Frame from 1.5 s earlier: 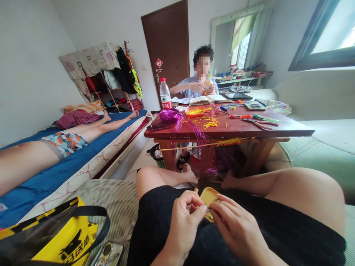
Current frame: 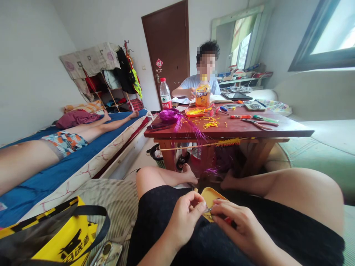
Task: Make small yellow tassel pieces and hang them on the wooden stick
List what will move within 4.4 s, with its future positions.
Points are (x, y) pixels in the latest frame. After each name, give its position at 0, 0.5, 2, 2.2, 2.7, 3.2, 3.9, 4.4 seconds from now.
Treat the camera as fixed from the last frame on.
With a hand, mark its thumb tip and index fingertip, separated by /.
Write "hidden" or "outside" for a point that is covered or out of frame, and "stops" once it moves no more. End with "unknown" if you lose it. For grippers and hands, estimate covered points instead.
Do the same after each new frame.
left hand: (209, 203)/(207, 209) (208, 208)/(211, 225) (210, 217)/(214, 225) (209, 216)/(206, 217) (213, 223)/(215, 225) (220, 234)/(221, 245) (207, 209)/(206, 232) (207, 213)/(208, 223)
right hand: (213, 214)/(211, 221) (212, 213)/(208, 221) (208, 214)/(209, 223) (206, 212)/(207, 222) (205, 214)/(207, 224) (209, 219)/(207, 219) (214, 222)/(207, 226) (210, 222)/(205, 229)

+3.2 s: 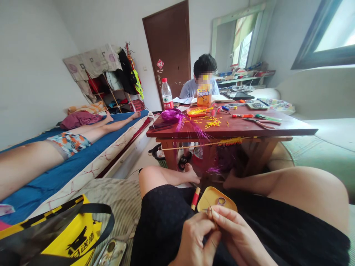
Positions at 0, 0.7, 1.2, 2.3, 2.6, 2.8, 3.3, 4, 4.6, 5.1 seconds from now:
small yellow tassel piece: (210, 211) (210, 209) (209, 211) (212, 217) (213, 220) (212, 219) (212, 217) (212, 215) stops
left hand: (223, 231)/(224, 241) (209, 206)/(209, 229) (210, 210)/(211, 220) (212, 214)/(208, 227) (215, 218)/(209, 229) (213, 218)/(209, 228) (219, 246)/(226, 252) (212, 221)/(213, 235) (212, 214)/(212, 227) (213, 213)/(211, 221)
right hand: (212, 215)/(209, 216) (217, 218)/(210, 223) (213, 219)/(208, 226) (213, 223)/(214, 229) (213, 224)/(216, 238) (218, 224)/(212, 228) (224, 248)/(223, 250) (213, 224)/(217, 234) (213, 221)/(212, 228) (217, 222)/(210, 224)

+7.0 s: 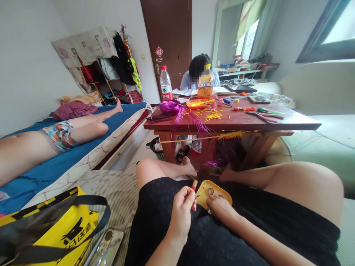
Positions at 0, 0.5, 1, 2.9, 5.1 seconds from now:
small yellow tassel piece: (197, 197) (196, 196) (205, 205) hidden hidden
left hand: (197, 190)/(196, 200) (194, 191)/(194, 201) (206, 198)/(207, 207) (212, 209)/(223, 206) (216, 191)/(213, 193)
right hand: (208, 208)/(207, 201) (211, 191)/(210, 193) (211, 195)/(211, 200) (230, 207)/(238, 218) (220, 183)/(220, 180)

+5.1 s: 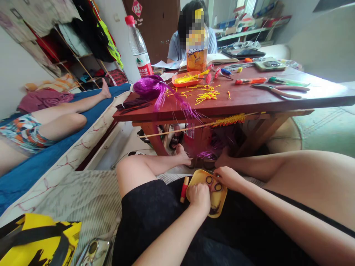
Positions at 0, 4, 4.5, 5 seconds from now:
yellow plastic tray: (208, 193) (113, 194) stops
small pink-handled scissors: (211, 187) (210, 177) stops
left hand: (208, 189)/(206, 190) (205, 182)/(204, 182) stops

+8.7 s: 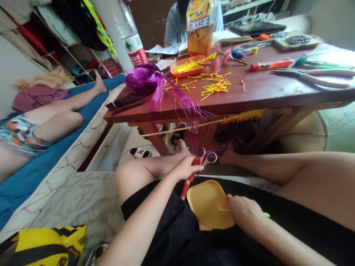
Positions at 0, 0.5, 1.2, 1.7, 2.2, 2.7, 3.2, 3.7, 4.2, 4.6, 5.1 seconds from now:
yellow plastic tray: (211, 205) (211, 212) (212, 225) outside stops
small pink-handled scissors: (204, 161) (207, 180) (195, 206) (210, 228) (228, 213) (212, 256) stops
red lighter: (195, 164) (196, 178) (187, 214) (176, 215) (164, 217) (176, 247) (201, 225) (211, 210) hidden hidden hidden
left hand: (205, 168)/(203, 167) (215, 186)/(209, 181) (204, 208)/(199, 206) (206, 230)/(202, 228) (168, 200)/(168, 200) (189, 232)/(197, 211) (199, 223)/(202, 199) (194, 223)/(194, 194) (195, 235)/(209, 205) (208, 241)/(215, 236) (214, 250)/(215, 257)

